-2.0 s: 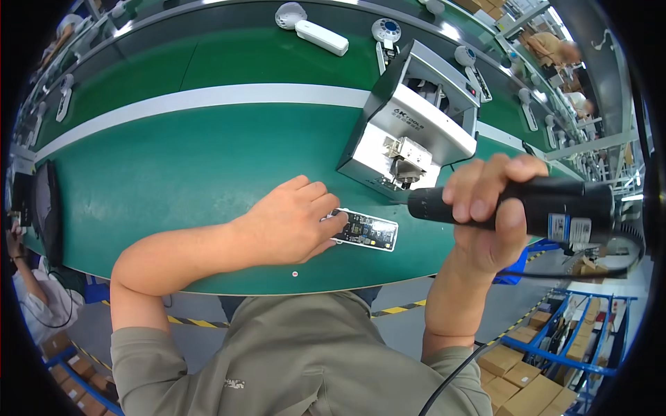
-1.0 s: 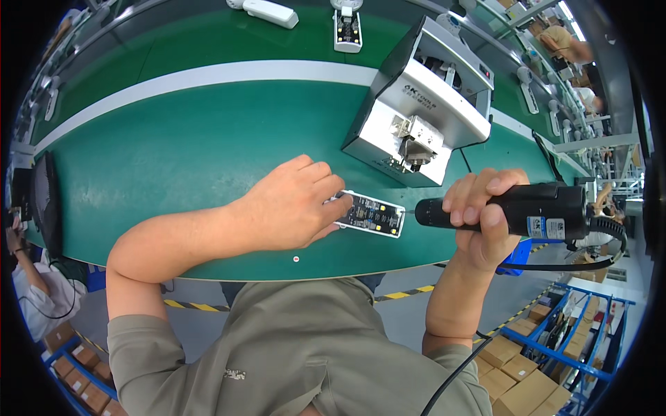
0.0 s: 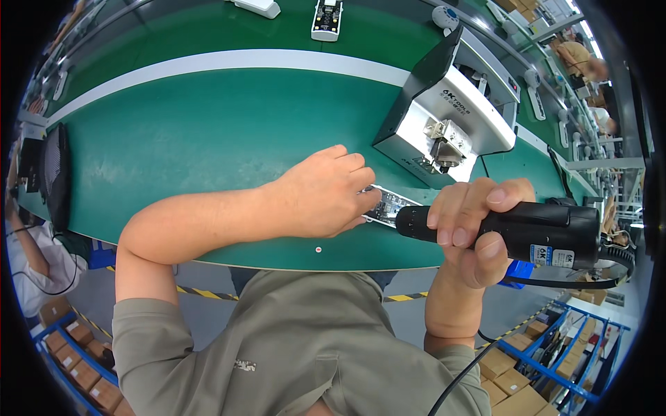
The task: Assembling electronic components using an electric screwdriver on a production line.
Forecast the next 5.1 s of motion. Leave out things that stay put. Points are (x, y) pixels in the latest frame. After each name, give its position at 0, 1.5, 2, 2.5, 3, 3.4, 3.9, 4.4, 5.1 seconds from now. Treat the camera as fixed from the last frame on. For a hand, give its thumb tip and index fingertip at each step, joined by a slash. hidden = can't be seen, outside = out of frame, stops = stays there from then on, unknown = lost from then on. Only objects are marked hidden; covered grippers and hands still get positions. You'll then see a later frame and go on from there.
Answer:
black electric screwdriver: (502, 229) (556, 210) (554, 232) (551, 224) (547, 236) (523, 255) (516, 243) (514, 226) (514, 222)
white handheld fan with exposed circuit board: (379, 205) hidden (377, 209) (379, 212) (376, 209) (388, 214) (376, 200) (206, 50) (141, 29)
white handheld fan with exposed circuit board: (445, 19) (445, 19) (445, 19) (445, 19) (445, 19) (445, 19) (445, 19) (445, 19) outside
right hand: (486, 249)/(499, 195) (547, 194)/(564, 164) (560, 236)/(582, 195) (549, 215)/(569, 193) (549, 235)/(567, 201) (517, 258)/(531, 221) (507, 250)/(519, 216) (514, 219)/(520, 198) (507, 217)/(513, 196)

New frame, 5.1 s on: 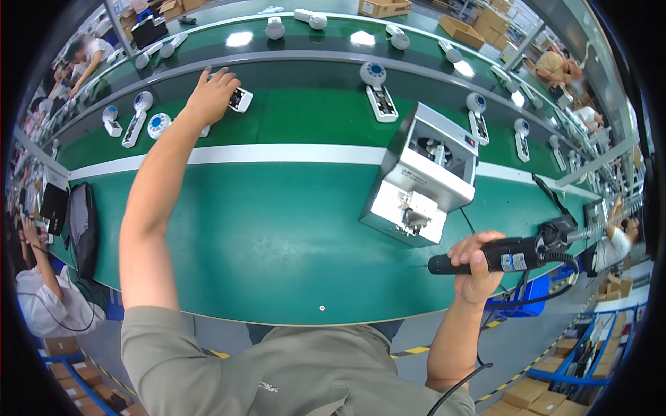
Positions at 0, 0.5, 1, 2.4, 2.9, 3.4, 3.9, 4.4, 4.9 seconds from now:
black electric screwdriver: (487, 257) (507, 238) (474, 245) (486, 226) (484, 225) (519, 250) (531, 255) (538, 270) (536, 270)
white handheld fan with exposed circuit board: (234, 97) (381, 280) (373, 269) hidden (382, 260) (423, 252) stops
left hand: (228, 94)/(239, 84) (362, 277)/(365, 266) (355, 277)/(359, 262) unknown
right hand: (479, 254)/(484, 235) (497, 239)/(508, 207) (478, 251)/(475, 214) (490, 233)/(498, 194) (482, 227)/(484, 192) (512, 257)/(523, 228) (517, 260)/(529, 235) (539, 294)/(551, 262) unknown

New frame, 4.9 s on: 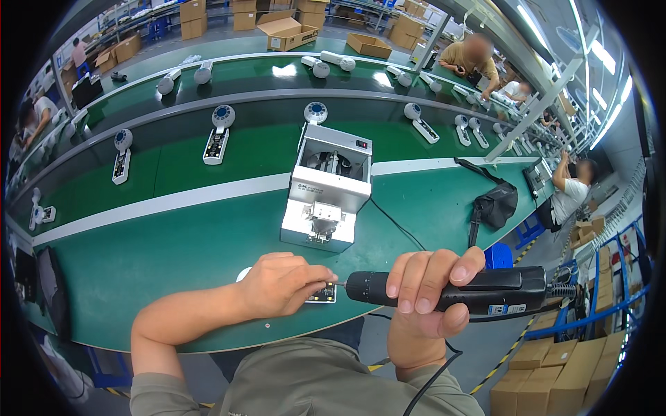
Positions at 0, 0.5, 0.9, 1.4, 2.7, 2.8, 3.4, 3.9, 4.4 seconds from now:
black electric screwdriver: (451, 274) (448, 274) (446, 274) (397, 253) (358, 205) (359, 211) (336, 246) (323, 245) (341, 235)
white handheld fan with exposed circuit board: (315, 294) (315, 294) (315, 294) (297, 278) (296, 261) (297, 263) (286, 262) stops
left hand: (318, 282)/(326, 278) (318, 284)/(331, 274) (310, 292)/(316, 261) (283, 291)/(291, 273) (288, 275)/(294, 260) (290, 275)/(294, 261) stops

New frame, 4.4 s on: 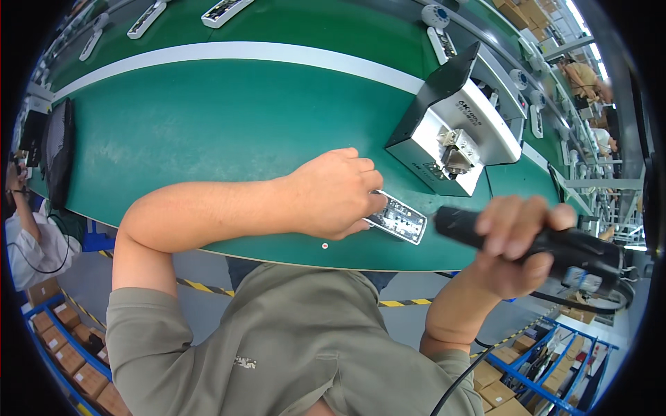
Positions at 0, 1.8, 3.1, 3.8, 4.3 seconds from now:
black electric screwdriver: (531, 244) (517, 283) (489, 221) (551, 238) (541, 216)
white handheld fan with exposed circuit board: (385, 213) hidden (167, 12) stops
white handheld fan with exposed circuit board: (228, 9) (228, 9) (130, 12) (411, 209) (432, 231)
right hand: (522, 277)/(543, 223) (513, 293)/(526, 262) (494, 215)/(497, 199) (558, 238)/(571, 218) (533, 215)/(541, 189)

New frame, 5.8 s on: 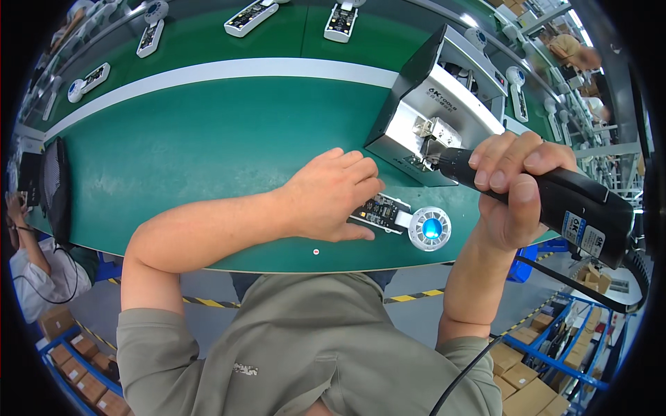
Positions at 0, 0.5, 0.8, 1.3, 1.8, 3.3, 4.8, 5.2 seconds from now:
black electric screwdriver: (536, 194) (502, 228) (495, 234) (484, 250) (539, 204) (546, 212) (434, 240) (504, 248)
white handheld fan with exposed circuit board: (395, 215) (389, 207) (388, 208) (385, 208) (386, 219) (381, 217) (365, 215) (205, 147)
left hand: (366, 226)/(375, 189) (360, 219)/(369, 187) (359, 218)/(370, 187) (360, 220)/(370, 188) (356, 223)/(366, 188) (344, 216)/(351, 186) (351, 214)/(353, 189) (199, 148)/(208, 112)
right hand: (528, 186)/(540, 145) (497, 246)/(508, 201) (487, 251)/(496, 205) (464, 277)/(486, 238) (556, 203)/(566, 171) (569, 211)/(580, 175) (397, 255)/(423, 216) (514, 258)/(520, 227)

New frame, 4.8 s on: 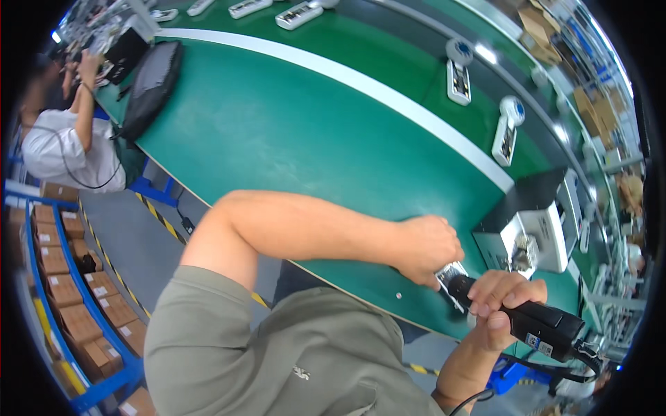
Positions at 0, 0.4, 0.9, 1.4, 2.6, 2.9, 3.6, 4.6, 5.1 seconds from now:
black electric screwdriver: (517, 315) (538, 340) (522, 309) (523, 299) (551, 299) (549, 293) (570, 295) (541, 298) (562, 302)
white handheld fan with exposed circuit board: (454, 283) (384, 165) (337, 20) stops
white handheld fan with exposed circuit board: (305, 11) (305, 11) outside outside (476, 281) stops
left hand: (429, 275)/(442, 257) (346, 154)/(369, 129) (282, 15)/outside (248, 3)/outside (441, 272)/(468, 258) (444, 274)/(468, 260) (447, 273)/(471, 257) (445, 269)/(465, 249) (447, 271)/(467, 249)
right hand: (492, 317)/(515, 298) (542, 349)/(554, 329) (527, 303)/(533, 290) (525, 294)/(529, 280) (545, 299)/(557, 276) (538, 289)/(552, 269) (573, 292)/(585, 277) (526, 307)/(541, 287) (562, 304)/(573, 290)

